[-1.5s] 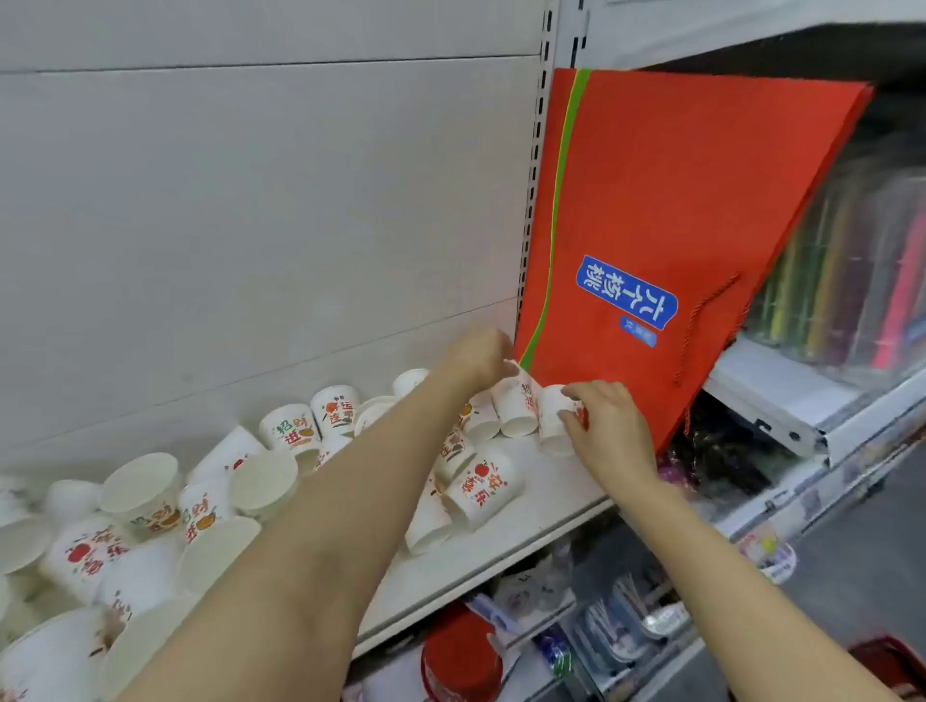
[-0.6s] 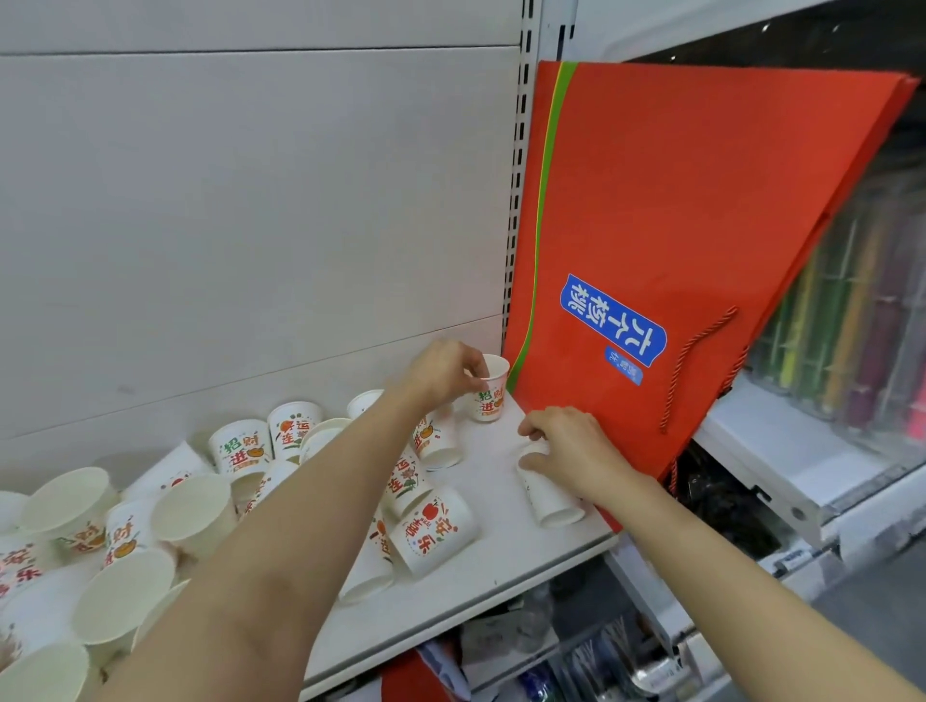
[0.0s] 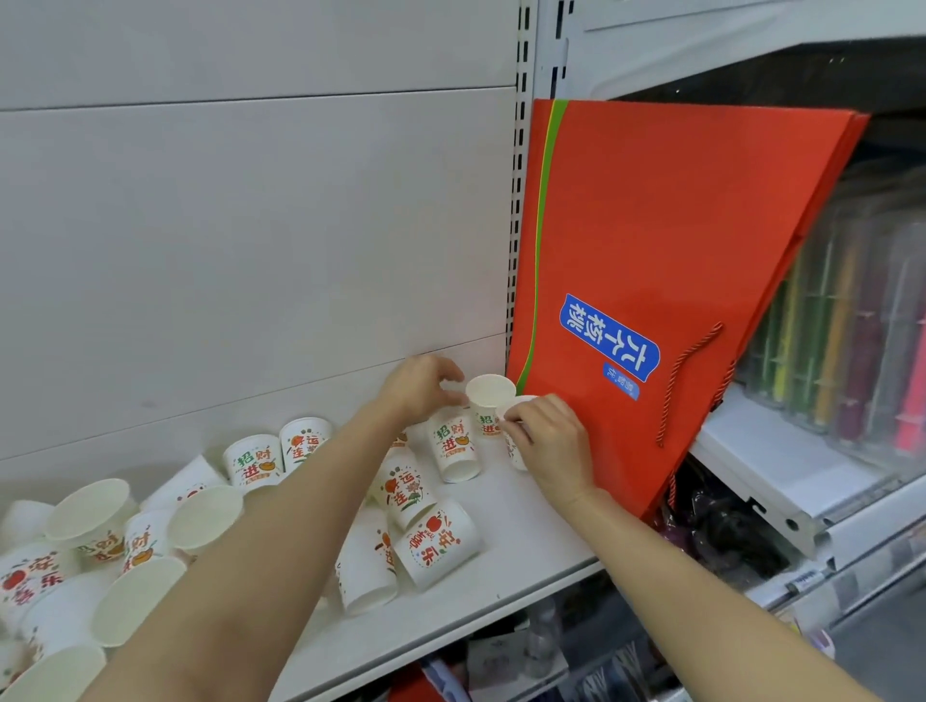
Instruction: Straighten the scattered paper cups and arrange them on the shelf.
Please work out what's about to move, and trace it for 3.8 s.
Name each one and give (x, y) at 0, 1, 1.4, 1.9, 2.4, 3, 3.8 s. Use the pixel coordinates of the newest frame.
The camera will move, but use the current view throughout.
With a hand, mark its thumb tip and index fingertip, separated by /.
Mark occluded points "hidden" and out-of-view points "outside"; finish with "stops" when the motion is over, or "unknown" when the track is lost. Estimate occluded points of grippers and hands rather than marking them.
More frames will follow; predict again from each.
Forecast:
printed paper cup: (454, 446) (446, 425) (437, 402) stops
printed paper cup: (437, 543) (435, 552) (444, 529) (477, 459) (469, 460) (483, 469) (483, 469)
printed paper cup: (405, 489) (405, 489) (405, 489) (336, 504) (305, 520) (309, 506) (541, 522)
printed paper cup: hidden hidden (412, 475) (412, 475) (412, 475) (422, 470) (432, 464)
left hand: (467, 397)/(460, 374) (449, 427)/(445, 407) (394, 418)/(390, 402) (389, 446)/(351, 439) (365, 434)/(310, 449) (369, 464)/(335, 427) (422, 432)/(417, 421)
right hand: (507, 417)/(515, 423) (448, 585)/(424, 511) (460, 566)/(441, 491) (463, 479)/(464, 420) (432, 470)/(436, 430) (356, 446)/(364, 454) (550, 518)/(581, 521)

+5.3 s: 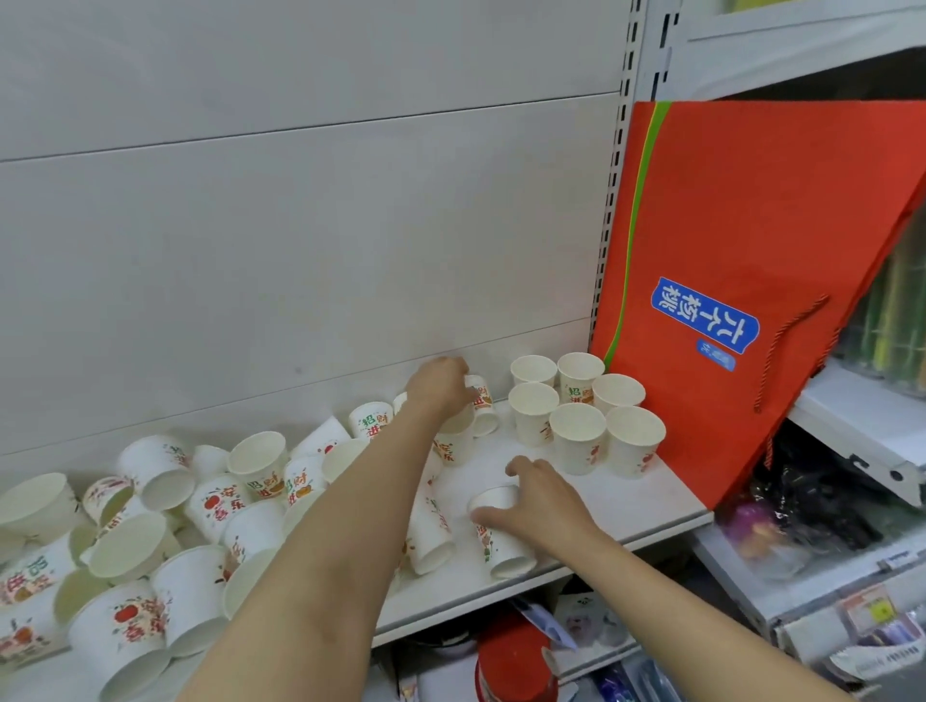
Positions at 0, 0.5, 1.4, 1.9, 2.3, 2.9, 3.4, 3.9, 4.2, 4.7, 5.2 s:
printed paper cup: (501, 531) (509, 497) (506, 452) (522, 448) stops
printed paper cup: (479, 405) (498, 409) (488, 396) stops
printed paper cup: (451, 437) (451, 437) (451, 437) (445, 426) (462, 442) (472, 436) (478, 432) stops
printed paper cup: hidden (414, 415) (412, 416) (413, 415) (422, 417) (441, 417) (428, 403) stops
printed paper cup: hidden hidden (410, 471) (410, 471) (410, 471) (410, 471) (410, 471) (404, 477) (407, 479) (419, 443) (429, 440)
printed paper cup: (427, 533) (427, 533) (427, 533) (427, 533) (427, 533) (427, 533) (427, 533) (427, 533) (427, 533) (427, 533) (446, 516)
left hand: (475, 387)/(461, 371) (495, 396)/(479, 380) (413, 392)/(415, 381) (397, 400)/(397, 382) (423, 415)/(416, 391) (434, 413)/(432, 408) (386, 434)/(401, 411) (379, 404)/(386, 399) (374, 415)/(379, 407) (378, 424)/(384, 409) (311, 479)/(334, 468)
right hand: (472, 505)/(506, 463) (495, 482)/(518, 453) (493, 460)/(508, 432) (458, 457)/(452, 448) (476, 455)/(468, 451) (487, 455)/(478, 450) (431, 453)/(430, 441) (401, 441)/(410, 429) (398, 454)/(396, 449) (429, 436)/(417, 436) (442, 514)/(465, 472)

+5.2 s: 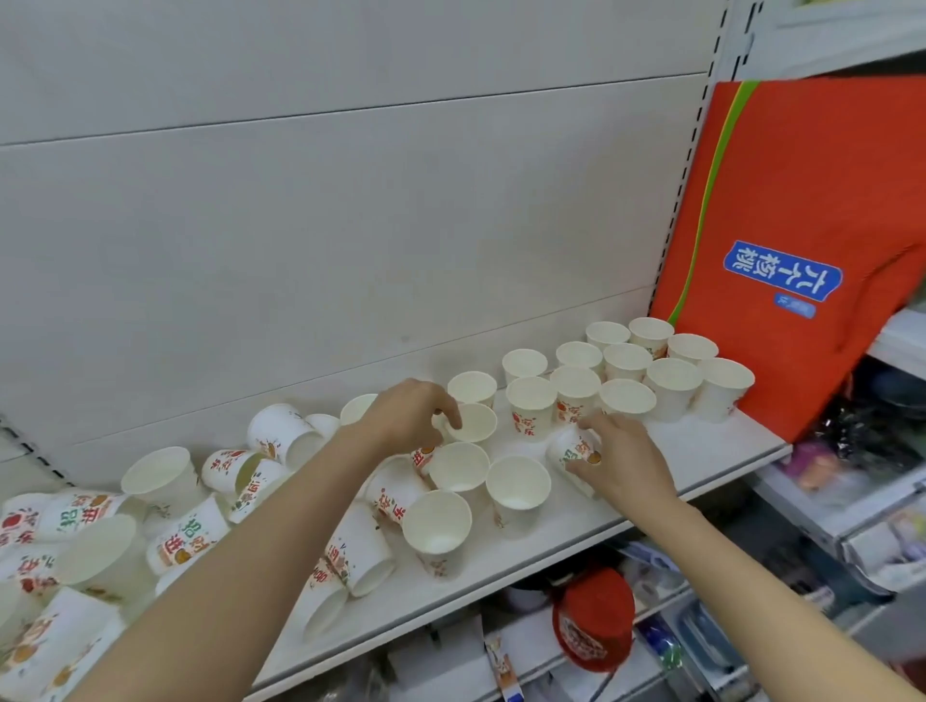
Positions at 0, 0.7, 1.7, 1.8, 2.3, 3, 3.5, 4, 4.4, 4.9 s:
printed paper cup: (576, 457) (567, 433) stops
printed paper cup: (472, 428) (501, 428) stops
printed paper cup: (518, 492) (518, 492) (644, 440) stops
printed paper cup: (437, 531) (437, 531) (534, 474) (531, 469) (520, 471) (584, 471) (598, 467) (611, 463) stops
printed paper cup: (459, 472) (459, 472) (459, 472) (459, 472) (481, 486) (504, 488) stops
printed paper cup: (359, 411) (359, 411) (359, 411) (359, 411) (359, 411) (376, 422) stops
printed paper cup: hidden hidden (426, 444) (426, 444) (426, 444) (426, 444) (426, 444) (426, 444) (426, 444) (449, 463)
printed paper cup: (350, 464) (350, 464) (350, 464) (350, 464) (350, 464) (350, 464) (350, 464) (350, 464) (350, 464) (395, 442)
left hand: (438, 435)/(458, 424) (476, 425)/(488, 410) (552, 517)/(546, 508) (558, 516)/(551, 484) (483, 508)/(476, 506) (382, 407)/(379, 396) (383, 420)/(369, 425) (368, 424)/(369, 427) (347, 409)/(350, 392) (411, 466)/(373, 469)
right hand: (568, 457)/(580, 421) (560, 463)/(575, 414) (649, 463)/(649, 453) (647, 454)/(645, 442) (541, 496)/(544, 482) (568, 468)/(568, 447) (423, 386)/(439, 378) (421, 378)/(424, 382) (420, 382)/(420, 368) (429, 436)/(425, 433)

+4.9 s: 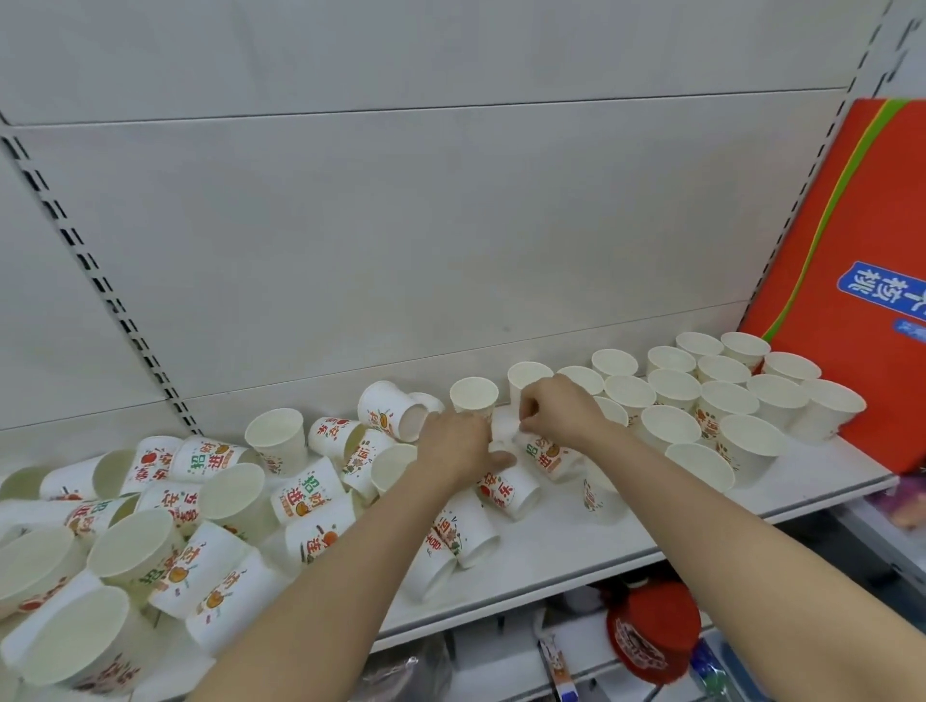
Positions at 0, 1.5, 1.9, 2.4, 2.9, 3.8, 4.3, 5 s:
printed paper cup: (547, 453) (560, 427) stops
printed paper cup: (508, 488) (478, 491) (551, 497) (570, 473) stops
printed paper cup: (499, 427) (518, 442) stops
printed paper cup: (391, 410) (412, 391) (486, 463) (504, 499) (514, 490) (544, 507) stops
printed paper cup: (466, 527) (466, 527) (466, 527) (466, 527) (466, 527) (464, 505) (469, 493) hidden
printed paper cup: hidden hidden hidden hidden hidden hidden (366, 472) (362, 452)
left hand: (512, 451)/(475, 450) (398, 372)/(397, 378) (487, 462)/(483, 462) (491, 455)/(481, 446) (466, 429)/(444, 419) (427, 421)/(424, 397) (413, 416)/(414, 399) (362, 431)/(370, 428)
right hand: (527, 426)/(524, 422) (460, 509)/(496, 470) (534, 525)/(574, 481) (517, 513)/(518, 478) (517, 504)/(524, 509) (441, 508)/(460, 486) (469, 525)/(478, 519) (408, 496)/(408, 458)

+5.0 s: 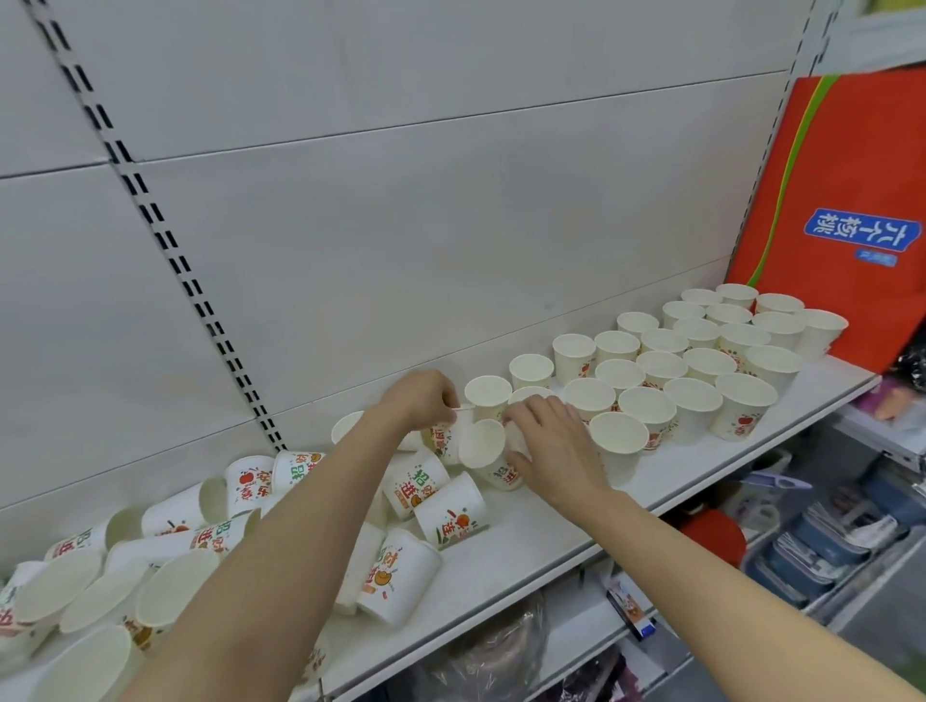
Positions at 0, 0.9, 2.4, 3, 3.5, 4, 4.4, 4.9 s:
printed paper cup: (489, 453) (528, 458) (525, 447) stops
printed paper cup: (450, 434) (487, 422) stops
printed paper cup: (451, 511) (451, 511) (504, 492) stops
printed paper cup: (415, 482) (419, 473) (443, 462) stops
printed paper cup: hidden hidden (410, 444) (420, 425) (439, 416) stops
printed paper cup: (398, 576) (398, 576) (398, 576) (398, 576) (389, 582) (409, 518) (420, 518) (411, 527)
printed paper cup: (349, 428) (349, 428) (349, 428) (349, 428) (349, 428) (352, 432) (355, 436) (388, 432)
left hand: (448, 414)/(453, 410) (425, 442)/(441, 435) (425, 437)/(427, 426) (417, 424)/(425, 418) (441, 428)/(433, 418) (380, 434)/(380, 416) (338, 443)/(338, 421) (368, 440)/(373, 417)
right hand: (514, 458)/(509, 424) (537, 475)/(539, 467) (507, 514)/(512, 508) (434, 548)/(441, 527) (415, 544)/(420, 527) (432, 515)/(438, 514) (433, 515)/(434, 498) (381, 511)/(368, 491)

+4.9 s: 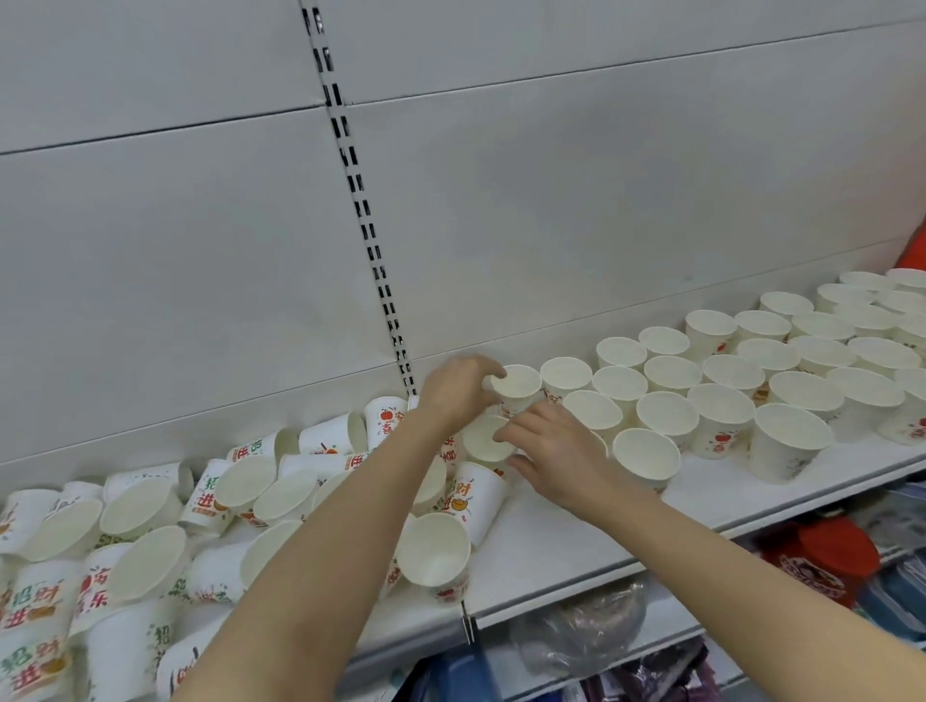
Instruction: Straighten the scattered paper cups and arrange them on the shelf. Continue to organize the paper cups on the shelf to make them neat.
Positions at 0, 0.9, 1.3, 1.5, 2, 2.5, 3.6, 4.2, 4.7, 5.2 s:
printed paper cup: (489, 441) (516, 432) (516, 432) (516, 432) (516, 432) hidden hidden hidden hidden hidden
printed paper cup: (472, 502) (468, 494) (551, 470) (547, 467) (545, 479) (545, 479) (545, 479) hidden hidden hidden
printed paper cup: (435, 556) (442, 555) (500, 518) (504, 503) (496, 516) stops
printed paper cup: hidden (410, 486) (410, 486) (410, 486) (432, 485) (426, 496) stops
printed paper cup: (434, 417) (434, 417) (434, 417) (434, 417) (434, 417) (427, 416) (481, 394) (475, 387) stops
printed paper cup: (439, 452) (439, 452) (439, 452) (439, 452) (439, 452) (439, 452) (453, 433) (438, 436) (445, 430) (430, 434)
left hand: (499, 394)/(502, 373) (456, 583)/(447, 572) (511, 534)/(504, 523) (525, 528)/(515, 489) (444, 482)/(445, 484) (403, 441)/(392, 438) (452, 426)/(450, 413) (388, 422)/(384, 395) (397, 411)/(395, 409) (375, 477)/(400, 469)
right hand: (513, 462)/(504, 441) (471, 482)/(484, 468) (543, 476)/(549, 479) (541, 487)/(544, 482) (508, 428)/(507, 424) (433, 425)/(398, 406) (484, 391)/(474, 382) (458, 438)/(445, 418) (481, 445)/(478, 447) (416, 490)/(422, 473)

